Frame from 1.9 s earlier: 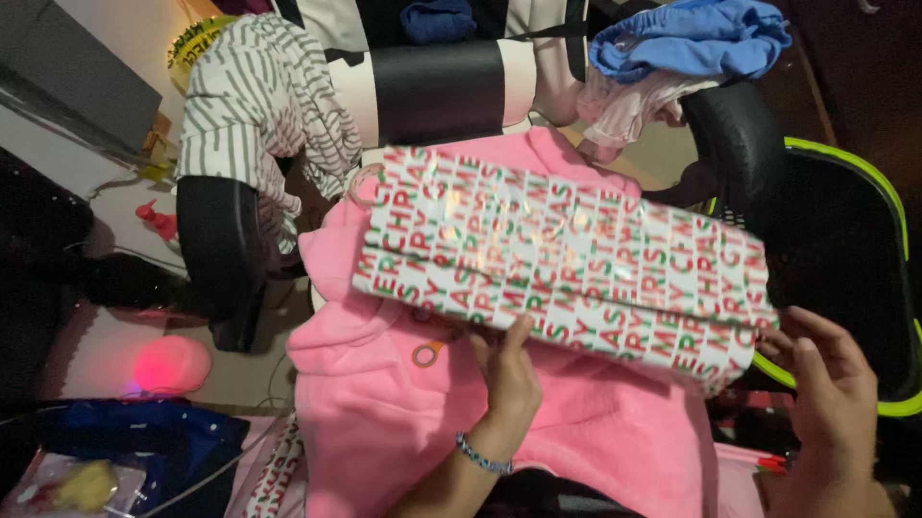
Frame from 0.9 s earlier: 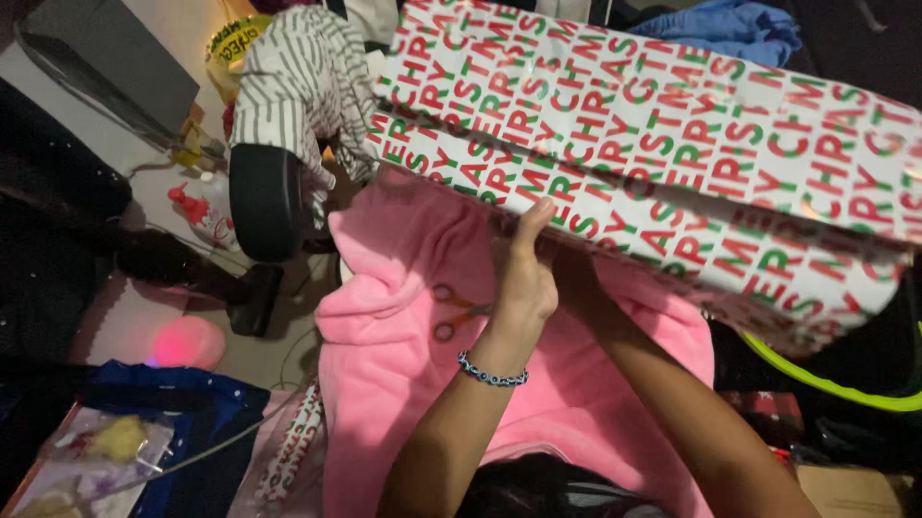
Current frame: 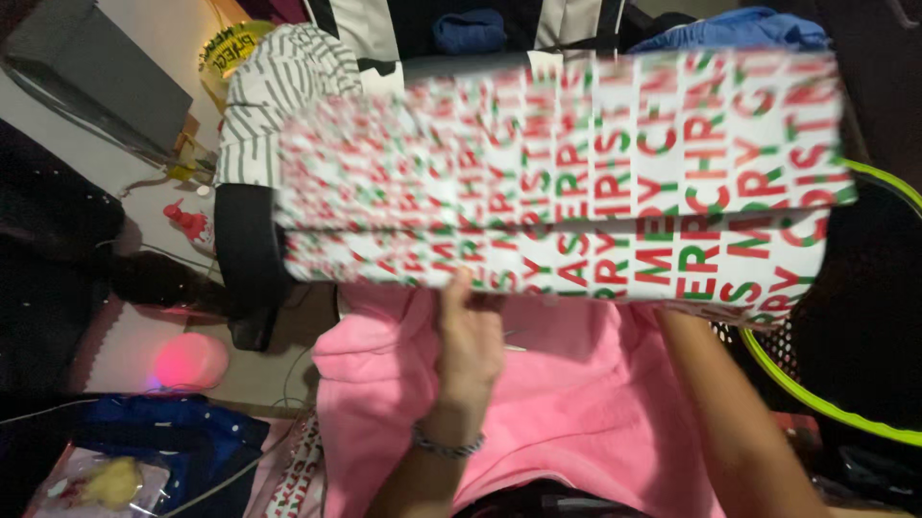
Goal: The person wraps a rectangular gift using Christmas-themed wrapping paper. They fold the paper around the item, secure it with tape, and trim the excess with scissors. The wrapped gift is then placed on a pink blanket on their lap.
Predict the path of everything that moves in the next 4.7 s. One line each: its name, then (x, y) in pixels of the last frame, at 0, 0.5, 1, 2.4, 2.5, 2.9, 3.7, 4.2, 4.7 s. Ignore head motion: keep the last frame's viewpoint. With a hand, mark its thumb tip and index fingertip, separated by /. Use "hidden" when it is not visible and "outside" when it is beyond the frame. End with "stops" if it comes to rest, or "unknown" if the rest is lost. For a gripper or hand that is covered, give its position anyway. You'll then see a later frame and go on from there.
gift wrapped in Christmas paper: (562, 194) (548, 254) (559, 251) (551, 277) (553, 275) (546, 277) (538, 278) (549, 255) (579, 196)
left hand: (457, 271)/(463, 246) (536, 305)/(500, 279) (462, 274)/(472, 272) (445, 342)/(455, 319) (494, 327)/(512, 298) (483, 316)/(509, 285) (373, 262)/(384, 266) (391, 225)/(394, 212) (355, 158)/(363, 139)
right hand: (622, 250)/(620, 235) (735, 375)/(731, 360) (721, 293)/(744, 266) (635, 299)/(608, 264) (626, 296)/(599, 270) (610, 320)/(597, 284) (732, 263)/(715, 277) (741, 223)/(742, 224) (840, 115)/(863, 129)

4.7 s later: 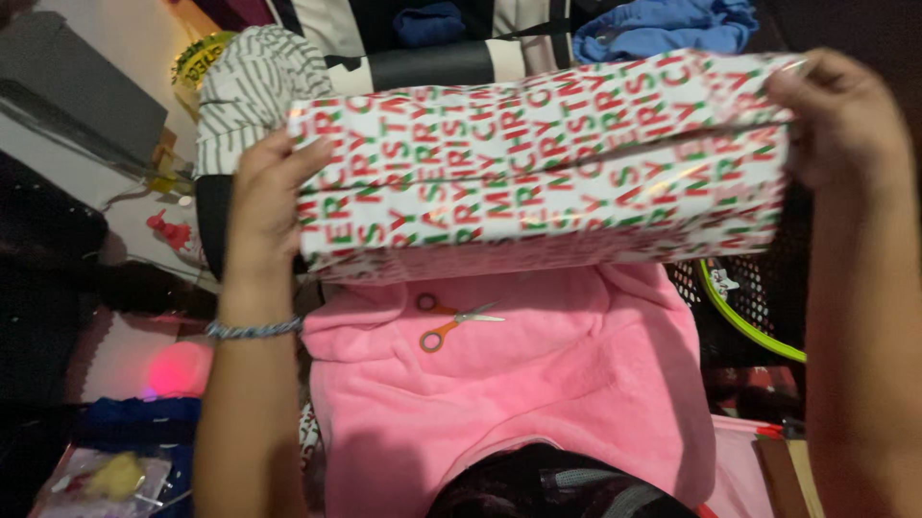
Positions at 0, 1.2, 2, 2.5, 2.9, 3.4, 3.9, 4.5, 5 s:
gift wrapped in Christmas paper: (540, 170) (633, 228) (502, 269) (500, 266) (500, 270) (502, 272) (502, 272) (505, 270) (510, 278)
left hand: (327, 145)/(334, 128) (424, 245)/(428, 242) (371, 267)/(367, 251) (428, 300)/(442, 258) (394, 303)/(424, 267) (364, 300)/(385, 269) (368, 304)/(389, 277) (524, 260)/(490, 213) (379, 229)/(349, 223)
right hand: (772, 79)/(793, 91) (807, 191)/(811, 201) (641, 244)/(648, 243) (619, 279)/(603, 258) (636, 289)/(623, 270) (648, 269)/(640, 260) (647, 272)/(649, 275) (673, 256)/(662, 241) (648, 185)/(645, 196)

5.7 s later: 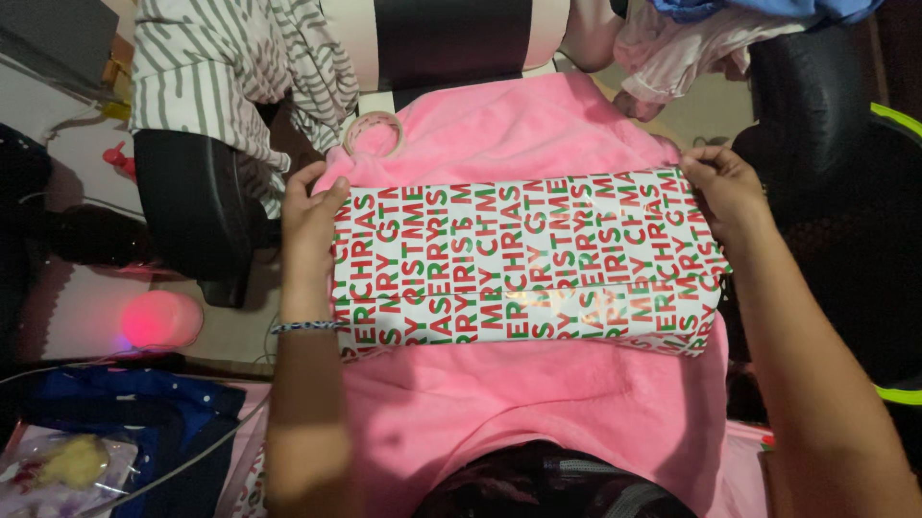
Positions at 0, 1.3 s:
left hand: (342, 179)/(323, 162) (489, 353)/(483, 288)
right hand: (685, 160)/(686, 155) (512, 341)/(521, 279)

